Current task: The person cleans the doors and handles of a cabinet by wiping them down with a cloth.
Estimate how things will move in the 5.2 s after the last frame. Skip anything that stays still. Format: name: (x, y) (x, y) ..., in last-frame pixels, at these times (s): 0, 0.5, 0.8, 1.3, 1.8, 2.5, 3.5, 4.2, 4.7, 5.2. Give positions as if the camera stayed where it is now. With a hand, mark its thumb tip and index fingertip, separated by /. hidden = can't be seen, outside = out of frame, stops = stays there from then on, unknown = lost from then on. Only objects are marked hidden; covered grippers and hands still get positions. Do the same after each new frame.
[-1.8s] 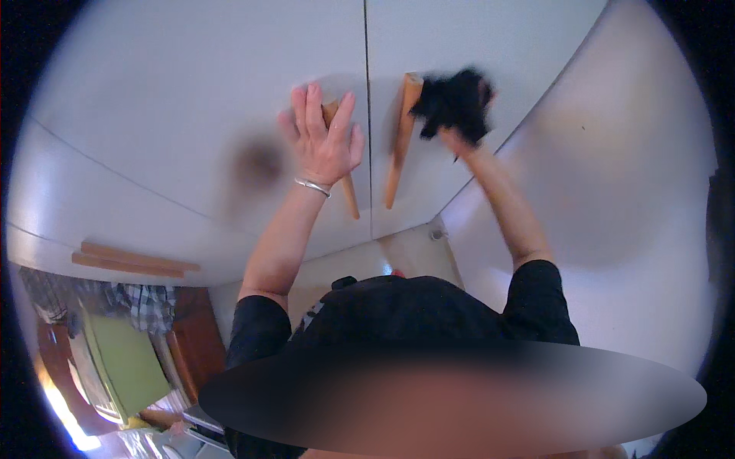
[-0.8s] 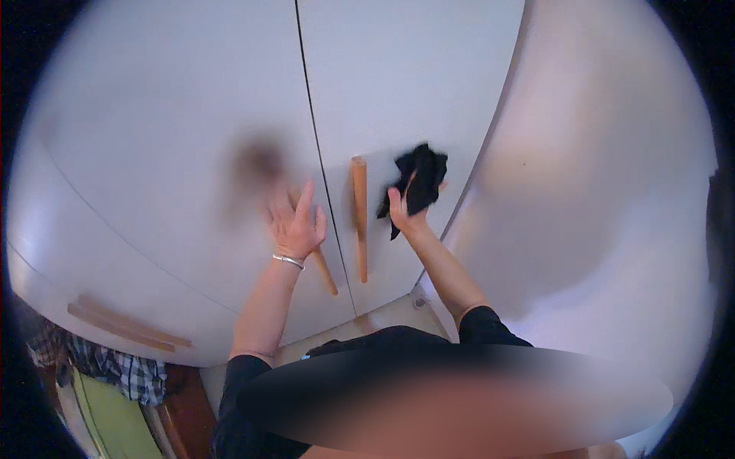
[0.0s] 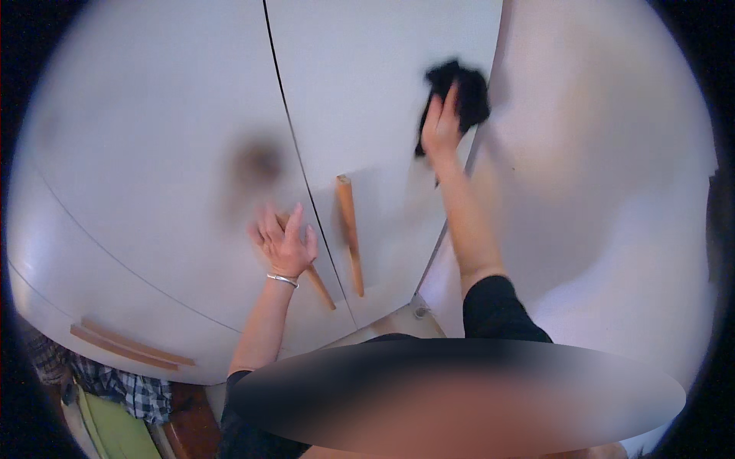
black cloth: (457, 96) (377, 92) (500, 26) (455, 37) (451, 44) (450, 39) (443, 55) (459, 36) (467, 39) (464, 29)
right hand: (432, 101)/(452, 85) (362, 112)/(362, 84) (492, 3)/outside outside (417, 2)/outside (414, 4)/outside (412, 3)/outside (412, 11)/outside (415, 8)/outside (424, 19)/outside

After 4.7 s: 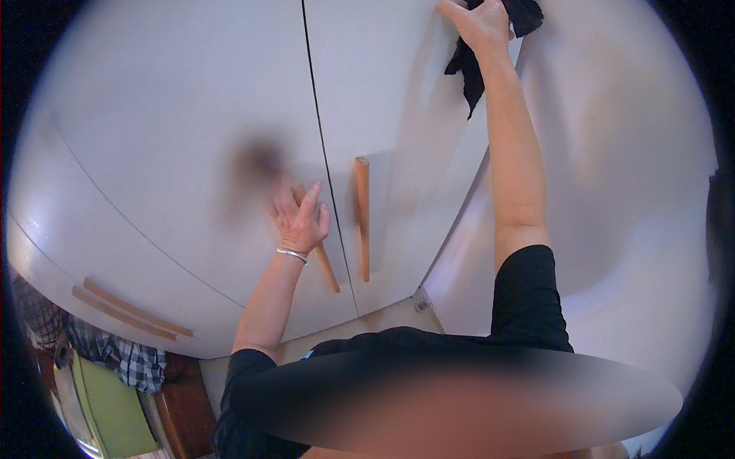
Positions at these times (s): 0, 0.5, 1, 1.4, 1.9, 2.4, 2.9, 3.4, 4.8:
black cloth: (485, 37) (483, 27) (478, 33) (475, 34) (473, 34) (494, 42) (393, 32) (416, 129) (453, 106)
right hand: (436, 4)/outside (445, 16)/outside (440, 9)/outside (434, 8)/outside (433, 8)/outside (468, 21)/(490, 4) (398, 45)/(403, 16) (407, 131)/(410, 110) (458, 54)/(468, 53)

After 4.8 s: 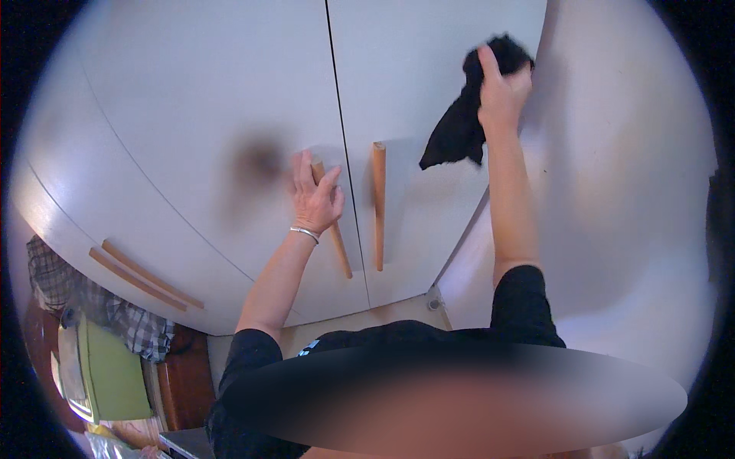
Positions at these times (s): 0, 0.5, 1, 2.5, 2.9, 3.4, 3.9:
black cloth: (475, 101) (483, 60) (486, 59) (258, 127) outside hidden (150, 50)
left hand: (337, 189)/(340, 170) (338, 191)/(340, 175) (337, 189)/(341, 172) (276, 164)/(249, 140) (228, 175)/(198, 159) (242, 184)/(209, 163) (235, 199)/(204, 178)
right hand: (481, 50)/(492, 51) (454, 2)/outside (460, 2)/outside (254, 149)/(230, 142) outside unknown

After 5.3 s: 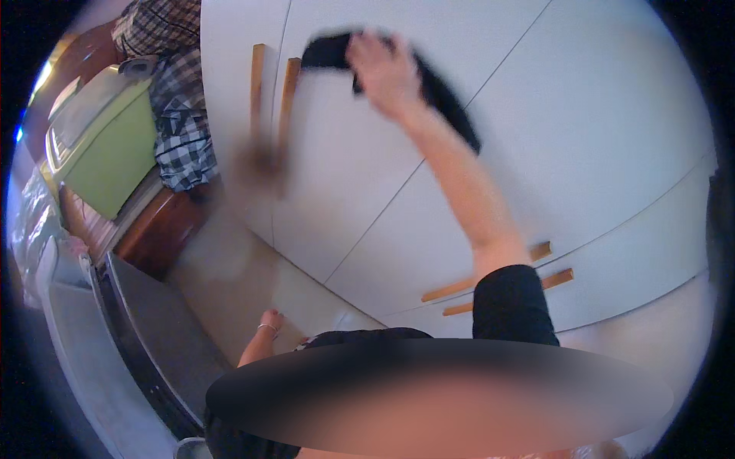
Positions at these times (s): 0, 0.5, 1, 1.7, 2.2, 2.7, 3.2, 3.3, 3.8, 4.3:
black cloth: (390, 71) (433, 137) (468, 69) (451, 51) (426, 52) (409, 43) (424, 16) (424, 18) (422, 33) (369, 61)
left hand: (282, 316)/(278, 315) (302, 280)/(299, 272) (493, 14)/outside outside outside (444, 17)/outside outside outside outside (403, 47)/(387, 12)
right hand: (366, 73)/(353, 51) (403, 144)/(394, 120) (584, 94)/(594, 67) (650, 122)/(672, 113) (646, 112)/(670, 106) (654, 120)/(674, 113) (664, 134)/(679, 126) stops

